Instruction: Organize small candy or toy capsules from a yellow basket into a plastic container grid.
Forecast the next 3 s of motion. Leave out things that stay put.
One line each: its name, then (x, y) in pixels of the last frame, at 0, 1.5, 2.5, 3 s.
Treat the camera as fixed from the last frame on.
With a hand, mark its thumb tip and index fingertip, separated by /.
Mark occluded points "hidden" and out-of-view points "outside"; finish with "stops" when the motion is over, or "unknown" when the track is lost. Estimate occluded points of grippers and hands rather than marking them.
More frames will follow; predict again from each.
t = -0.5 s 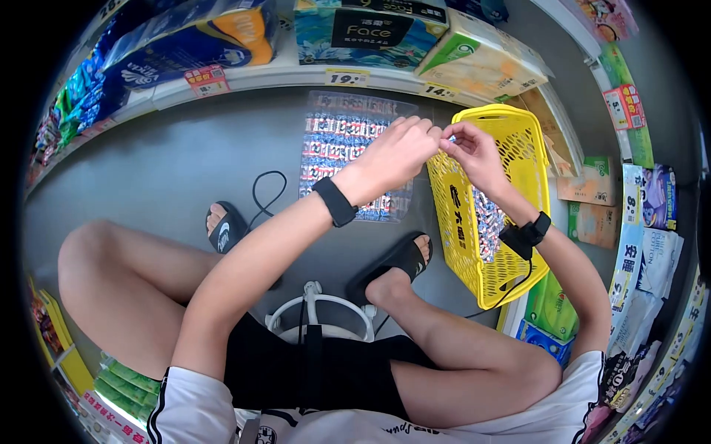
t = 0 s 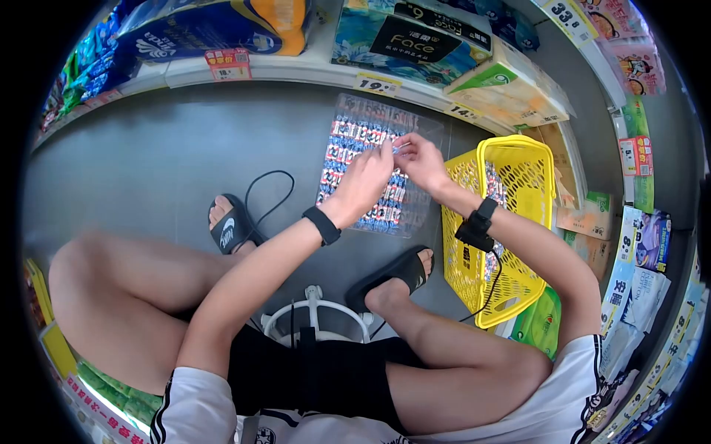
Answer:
small blue-and-white wrapped candy: (398, 148) (343, 145) (343, 160) (342, 158)
left hand: (377, 165)/(386, 152) (343, 188)/(339, 157) stops
right hand: (388, 153)/(394, 144) (343, 145)/(346, 136) (348, 159)/(340, 155) (355, 156)/(340, 153)

